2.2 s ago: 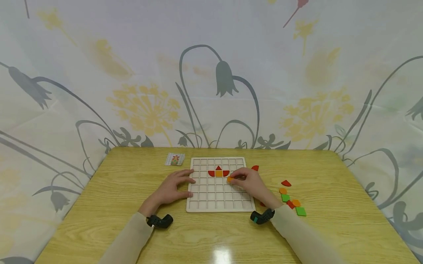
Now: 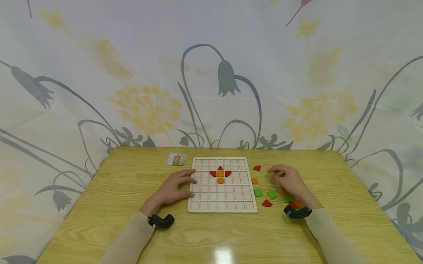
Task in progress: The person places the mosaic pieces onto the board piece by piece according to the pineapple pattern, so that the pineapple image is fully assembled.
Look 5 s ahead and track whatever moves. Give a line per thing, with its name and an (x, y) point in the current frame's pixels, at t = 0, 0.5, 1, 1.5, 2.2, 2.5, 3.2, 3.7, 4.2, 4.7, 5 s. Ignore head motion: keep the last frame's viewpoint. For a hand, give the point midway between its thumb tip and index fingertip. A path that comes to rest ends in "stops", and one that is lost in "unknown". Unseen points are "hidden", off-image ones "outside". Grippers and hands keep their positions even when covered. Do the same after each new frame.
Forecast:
red quarter-circle mosaic piece: (288, 184) (288, 184) (287, 184) (289, 181) (286, 175) (270, 174) (236, 175) (229, 179) stops
right hand: (269, 173) (289, 175) (287, 181) (289, 180) (285, 176) (271, 175) (238, 173) (230, 176) (229, 179) (230, 178) (237, 171)

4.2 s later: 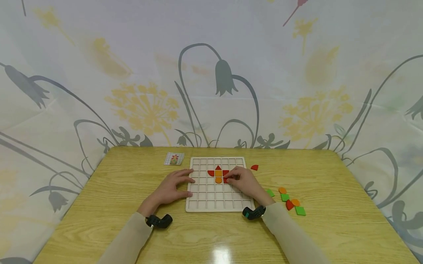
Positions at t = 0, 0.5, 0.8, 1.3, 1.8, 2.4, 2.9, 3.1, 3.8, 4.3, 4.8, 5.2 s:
red quarter-circle mosaic piece: (254, 167) (254, 167) (254, 167) (254, 167) (254, 167) (254, 167) (254, 167) (254, 167) (256, 168) (259, 168) (244, 165) (224, 172)
right hand: (227, 179) (227, 177) (235, 171) (266, 166) (273, 169) (271, 179) (272, 176) (268, 170) (257, 168) (259, 168) (245, 166) (227, 171)

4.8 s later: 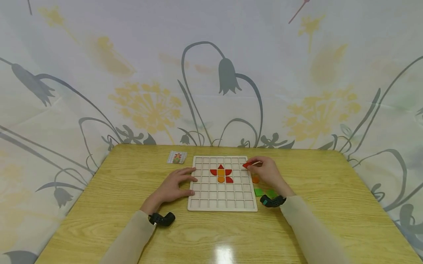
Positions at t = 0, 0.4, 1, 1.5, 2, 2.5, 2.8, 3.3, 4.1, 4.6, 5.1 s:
red quarter-circle mosaic piece: (247, 165) (226, 172) (213, 178) stops
green square mosaic piece: (272, 194) (272, 194) (272, 194) (272, 194) (272, 194) (272, 194) (272, 194) (272, 194) (273, 193) (274, 186) (267, 178)
right hand: (248, 165) (229, 170) (216, 176) (215, 177) (218, 174) (242, 167) (260, 171) (270, 186) (274, 192) (275, 186) (268, 178)

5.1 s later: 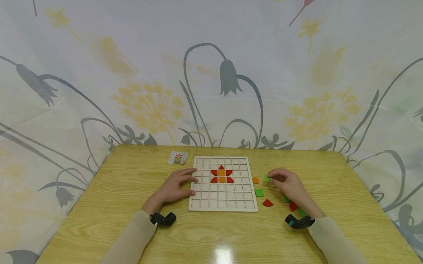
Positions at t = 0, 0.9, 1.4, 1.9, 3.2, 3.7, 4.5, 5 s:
green square mosaic piece: (267, 178) (227, 185) (223, 187) stops
right hand: (269, 178) (230, 186) (226, 189) (226, 188) (256, 179) stops

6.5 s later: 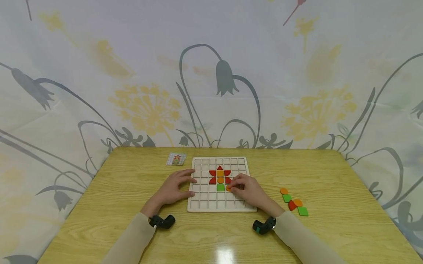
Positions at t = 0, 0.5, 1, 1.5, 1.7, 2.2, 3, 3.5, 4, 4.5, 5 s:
orange round mosaic piece: (284, 191) (284, 191) (284, 191) (284, 191) (284, 191) (284, 191) (286, 189) (279, 177) (250, 181) (225, 186) (216, 188)
right hand: (231, 189) (231, 188) (241, 179) (274, 180) (284, 184) (287, 187) (286, 186) (278, 175) (250, 181) (226, 186) (217, 188)

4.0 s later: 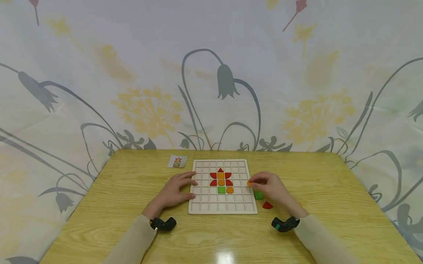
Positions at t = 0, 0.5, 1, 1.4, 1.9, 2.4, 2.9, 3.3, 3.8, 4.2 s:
orange round mosaic piece: (251, 183) (225, 188) (216, 190) stops
right hand: (251, 183) (227, 188) (217, 191) (215, 191) (215, 190) (235, 180) (279, 185) (294, 198) stops

